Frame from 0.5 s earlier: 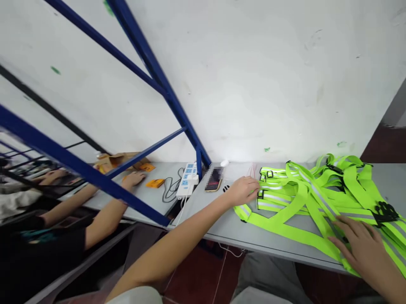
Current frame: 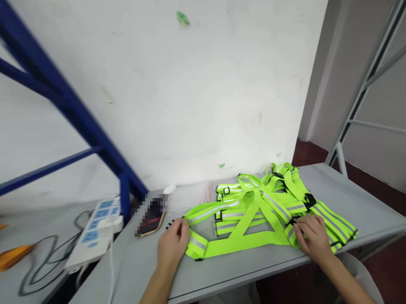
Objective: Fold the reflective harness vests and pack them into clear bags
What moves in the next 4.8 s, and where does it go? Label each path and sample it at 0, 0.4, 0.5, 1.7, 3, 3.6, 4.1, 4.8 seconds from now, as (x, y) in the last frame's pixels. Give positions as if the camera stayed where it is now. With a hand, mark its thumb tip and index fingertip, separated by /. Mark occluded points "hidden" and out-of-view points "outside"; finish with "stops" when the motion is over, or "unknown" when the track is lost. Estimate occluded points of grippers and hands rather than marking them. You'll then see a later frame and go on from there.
neon green reflective harness vest: (252, 216) (246, 221) (250, 217) (266, 215) (256, 229) (258, 232) (260, 233) (255, 228)
left hand: (184, 223)/(185, 227) (183, 226)/(179, 239) (185, 226)/(179, 238) (248, 207)/(254, 205) (237, 207)/(242, 197) (229, 210)/(242, 193) (239, 210)/(247, 196) (243, 205)/(246, 195)
right hand: (294, 226)/(293, 228) (283, 227)/(295, 217) (283, 227)/(295, 216) (293, 198)/(287, 192) (253, 196)/(251, 195) (247, 200)/(246, 202) (250, 202)/(246, 205) (247, 198)/(248, 200)

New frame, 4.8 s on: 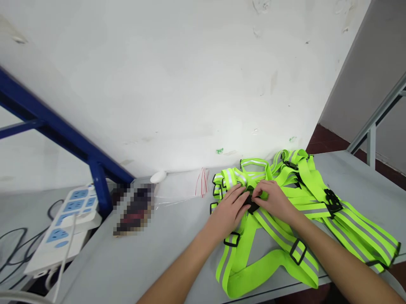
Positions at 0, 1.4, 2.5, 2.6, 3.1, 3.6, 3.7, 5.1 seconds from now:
left hand: (249, 206)/(252, 192) (228, 197)/(233, 197) (221, 196)/(233, 184) (222, 197)/(234, 185) (227, 198)/(236, 184) (224, 199)/(239, 189) (225, 200)/(240, 189) (222, 201)/(237, 191)
right hand: (254, 197)/(255, 199) (260, 209)/(265, 196) (263, 200)/(269, 205) stops

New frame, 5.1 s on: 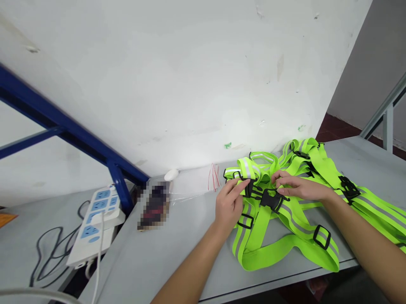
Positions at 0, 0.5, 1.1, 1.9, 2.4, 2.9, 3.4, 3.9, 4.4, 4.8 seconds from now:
neon green reflective harness vest: (277, 216) (277, 217) (278, 217) (276, 216) (275, 216) (278, 198) (278, 203) (276, 203) (264, 186) (265, 172)
left hand: (235, 191)/(250, 181) (236, 192)/(251, 183) (239, 193)/(252, 182) (245, 194)/(256, 184) (246, 196)/(258, 185) (229, 190)/(237, 174) (248, 191)/(245, 173) (232, 197)/(243, 180) (211, 185)/(221, 169) (211, 177)/(213, 164)
right hand: (278, 190)/(283, 195) (278, 189)/(284, 194) (278, 187)/(283, 193) (272, 176)/(276, 184) (271, 175)/(275, 184) (290, 160)/(294, 169) (278, 169)/(280, 168) (279, 197)/(275, 182) (303, 170)/(292, 156) (310, 152)/(304, 150)

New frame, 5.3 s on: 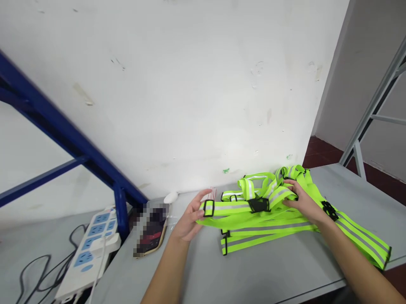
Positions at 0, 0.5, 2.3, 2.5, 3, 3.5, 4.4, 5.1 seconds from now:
neon green reflective harness vest: (254, 205) (253, 201) (266, 217) (270, 245) (268, 243) (267, 250) (258, 232) (277, 241)
left hand: (205, 210)/(210, 191) (190, 188)/(183, 172) (203, 234)/(216, 227) (213, 286)/(225, 273) (247, 285)/(250, 257) (224, 272)/(245, 260) (242, 236)/(237, 209) (257, 200)/(265, 206)
right hand: (285, 198)/(283, 183) (297, 225)/(288, 204) (330, 214)/(331, 224) (339, 261)/(330, 265) (291, 257)/(283, 245) (310, 286)/(296, 273) (296, 246)/(275, 232) (303, 272)/(278, 257)

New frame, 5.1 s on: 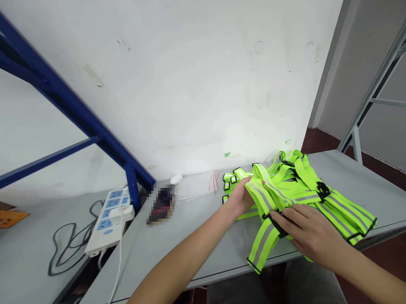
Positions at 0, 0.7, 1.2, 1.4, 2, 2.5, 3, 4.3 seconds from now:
neon green reflective harness vest: (270, 207) (254, 210) (246, 217) (250, 210) (253, 210) (260, 203) (269, 195) (256, 161)
left hand: (254, 176)/(261, 181) (228, 140)/(231, 142) (241, 180)/(243, 178) (264, 235)/(256, 199) (261, 233)/(255, 197) (272, 225)/(261, 189) (279, 207)/(275, 175) (224, 143)/(219, 146)
right hand: (290, 227)/(269, 215) (263, 231)/(255, 223) (252, 225)/(240, 220) (261, 214)/(247, 209) (264, 203)/(261, 190) (272, 203)/(260, 189) (279, 193)/(265, 182) unknown

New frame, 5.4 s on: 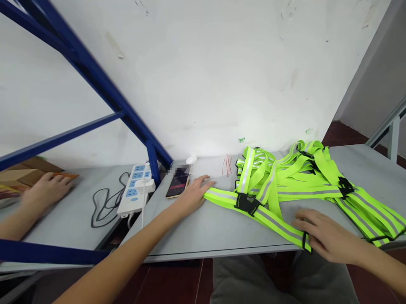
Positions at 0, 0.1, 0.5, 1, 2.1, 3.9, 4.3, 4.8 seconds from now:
neon green reflective harness vest: (257, 193) (255, 192) (253, 190) (245, 183) (244, 179) (274, 138) (271, 179) (263, 184)
left hand: (201, 192)/(212, 182) (198, 194)/(212, 183) (265, 232)/(269, 216) (259, 229)/(259, 226) (231, 194)/(222, 191) (258, 111)/(269, 111) (245, 174)/(242, 169) (241, 174)/(240, 174)
right hand: (313, 234)/(295, 227) (313, 237)/(291, 231) (301, 248)/(279, 238) (251, 196)/(250, 197) (241, 194)/(237, 189) (306, 135)/(308, 126) (340, 168)/(325, 163) (247, 164)/(249, 165)

